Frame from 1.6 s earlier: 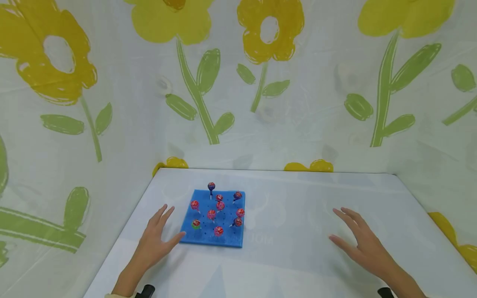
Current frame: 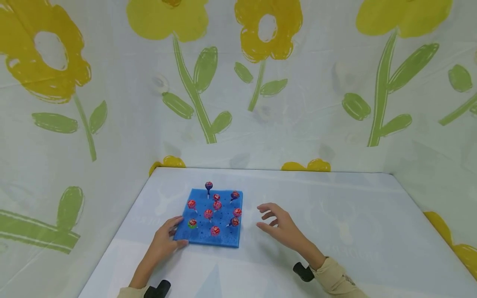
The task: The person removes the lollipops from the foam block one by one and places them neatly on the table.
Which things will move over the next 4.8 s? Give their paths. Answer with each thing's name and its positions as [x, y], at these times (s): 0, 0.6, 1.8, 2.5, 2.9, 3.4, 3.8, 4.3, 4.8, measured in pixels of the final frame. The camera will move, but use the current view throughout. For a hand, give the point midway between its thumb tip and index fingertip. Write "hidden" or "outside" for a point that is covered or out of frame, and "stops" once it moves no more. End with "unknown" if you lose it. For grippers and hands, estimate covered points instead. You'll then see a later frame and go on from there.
pink lollipop: [237, 213] [237, 213] [234, 208] [246, 193] [251, 188] [254, 184] [261, 184] [265, 187] [267, 190]
right hand: [255, 217] [240, 212] [231, 209] [244, 193] [248, 187] [252, 182] [258, 181] [263, 183] [265, 187]

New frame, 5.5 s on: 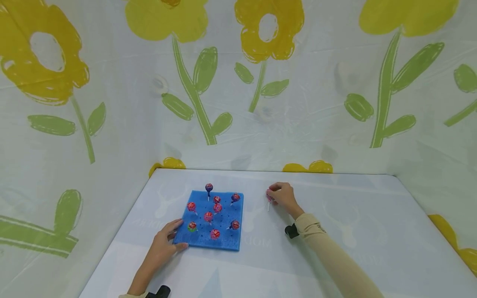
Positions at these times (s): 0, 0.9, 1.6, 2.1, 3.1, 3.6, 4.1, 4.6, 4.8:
right hand: [267, 192] [273, 187] [269, 191] [259, 201] [236, 226] [228, 227] [223, 224] [224, 221] [224, 220]

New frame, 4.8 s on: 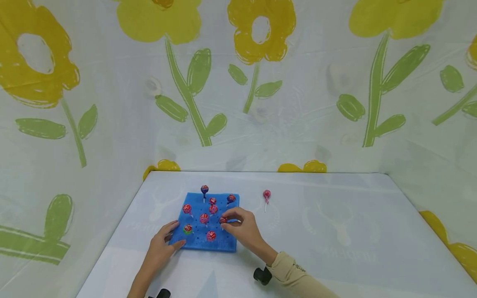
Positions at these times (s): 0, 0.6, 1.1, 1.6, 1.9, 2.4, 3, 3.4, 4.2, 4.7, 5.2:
purple lollipop: [223, 221] [234, 207] [248, 198] [261, 192] [266, 190] [275, 188] [281, 188] [282, 189] [280, 195] stops
right hand: [220, 221] [231, 207] [247, 197] [259, 190] [264, 188] [274, 184] [278, 183] [280, 184] [277, 190] stops

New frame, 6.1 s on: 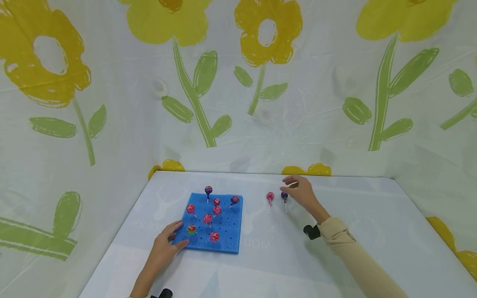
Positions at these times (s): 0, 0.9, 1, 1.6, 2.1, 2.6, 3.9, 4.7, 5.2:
purple lollipop: [235, 199] [235, 199] [235, 199] [235, 199] [231, 200] [228, 198] [239, 191] [256, 187] [267, 188]
right hand: [281, 185] [255, 191] [253, 192] [238, 197] [229, 200] [226, 199] [236, 190] [252, 185] [263, 187]

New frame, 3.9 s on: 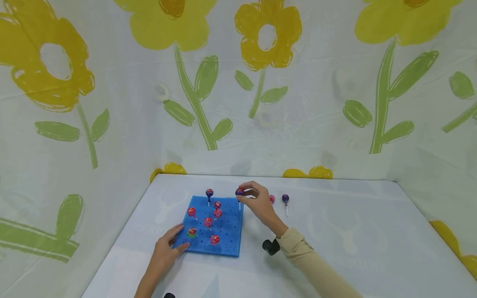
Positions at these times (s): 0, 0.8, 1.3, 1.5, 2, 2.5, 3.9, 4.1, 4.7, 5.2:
purple lollipop: [239, 194] [256, 190] [267, 191] [271, 192] [284, 193] [294, 194] [298, 199] stops
right hand: [236, 192] [253, 188] [264, 189] [268, 190] [281, 190] [291, 190] [296, 197] stops

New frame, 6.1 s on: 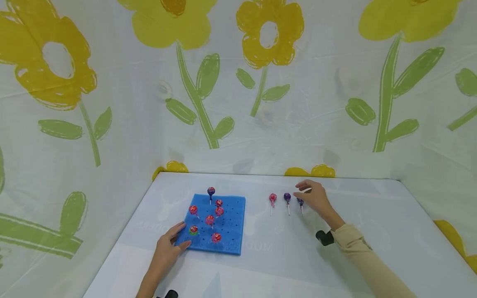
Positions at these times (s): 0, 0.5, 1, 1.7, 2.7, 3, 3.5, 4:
right hand: [295, 191] [281, 195] [262, 206] [235, 225] [213, 239] [211, 238] [209, 236] [208, 232]

